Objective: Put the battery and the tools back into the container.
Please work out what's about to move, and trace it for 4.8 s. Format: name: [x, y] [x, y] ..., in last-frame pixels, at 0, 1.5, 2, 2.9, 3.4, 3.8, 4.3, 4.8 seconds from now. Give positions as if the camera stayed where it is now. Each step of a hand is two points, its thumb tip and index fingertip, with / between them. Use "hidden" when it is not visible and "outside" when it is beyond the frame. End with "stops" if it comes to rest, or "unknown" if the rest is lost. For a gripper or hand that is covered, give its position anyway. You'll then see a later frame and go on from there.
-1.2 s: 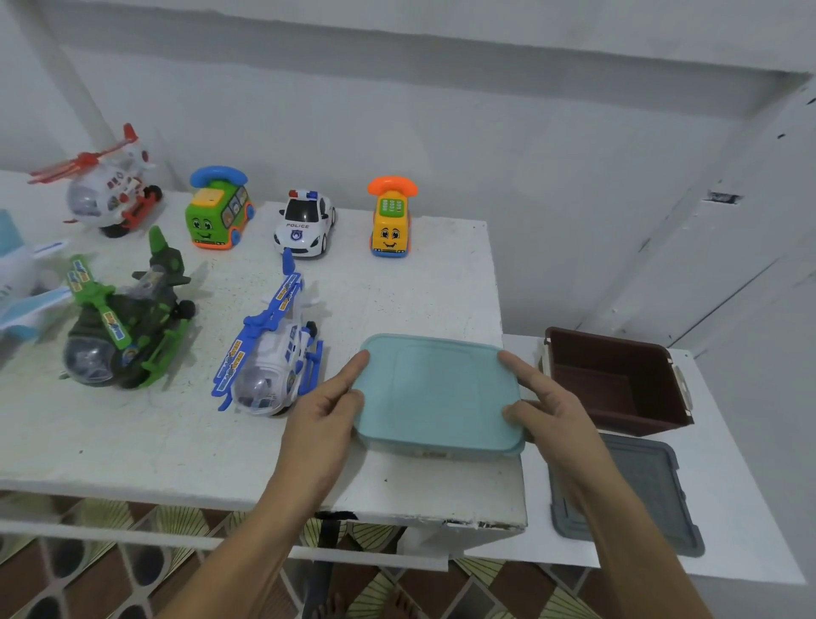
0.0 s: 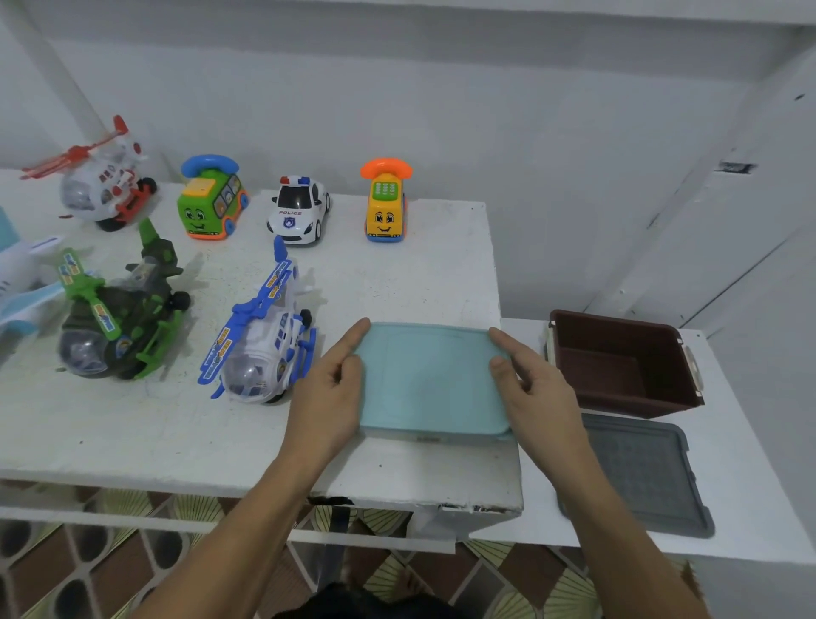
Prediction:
teal lidded plastic container: [433, 380] [563, 323] [686, 305] [608, 368] [618, 364] [618, 364] [618, 364] hidden
gray storage box lid: [634, 472] [634, 472] [634, 472] [634, 472] [634, 472] [627, 470] [656, 417] [631, 349]
left hand: [352, 354]/[369, 318] [545, 339]/[493, 244] [686, 320]/[642, 266] [603, 376]/[577, 338] [584, 384]/[578, 378] [573, 457]/[555, 447] [592, 417]/[571, 391] [586, 338]/[563, 321]
right hand: [499, 355]/[491, 327] [614, 334]/[612, 307] [724, 307]/[716, 296] [636, 367]/[632, 360] [707, 404]/[711, 392] [693, 475]/[692, 465] [719, 425]/[732, 416] [687, 345]/[688, 342]

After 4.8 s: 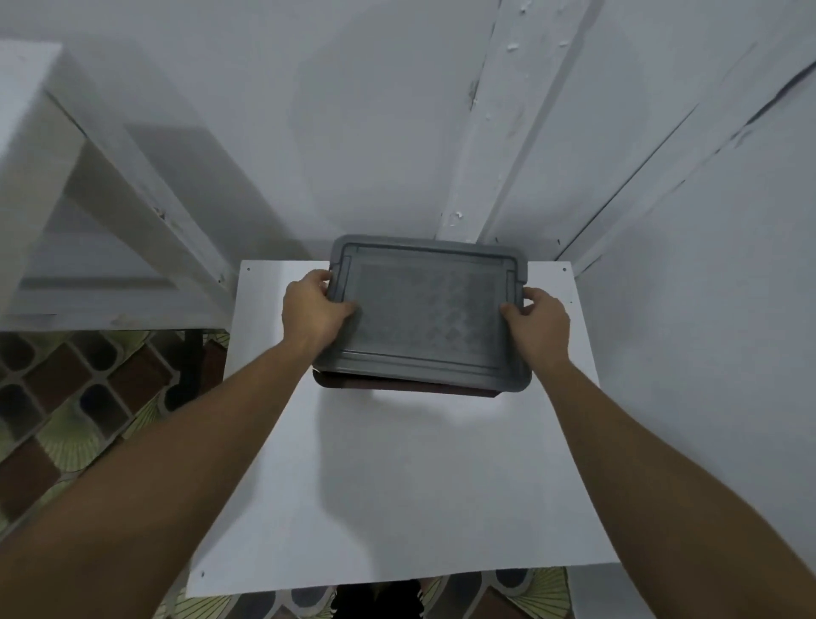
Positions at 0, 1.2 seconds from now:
left hand: [358, 301]/[332, 272] [352, 317]/[331, 305]
right hand: [508, 301]/[516, 294] [495, 332]/[516, 314]

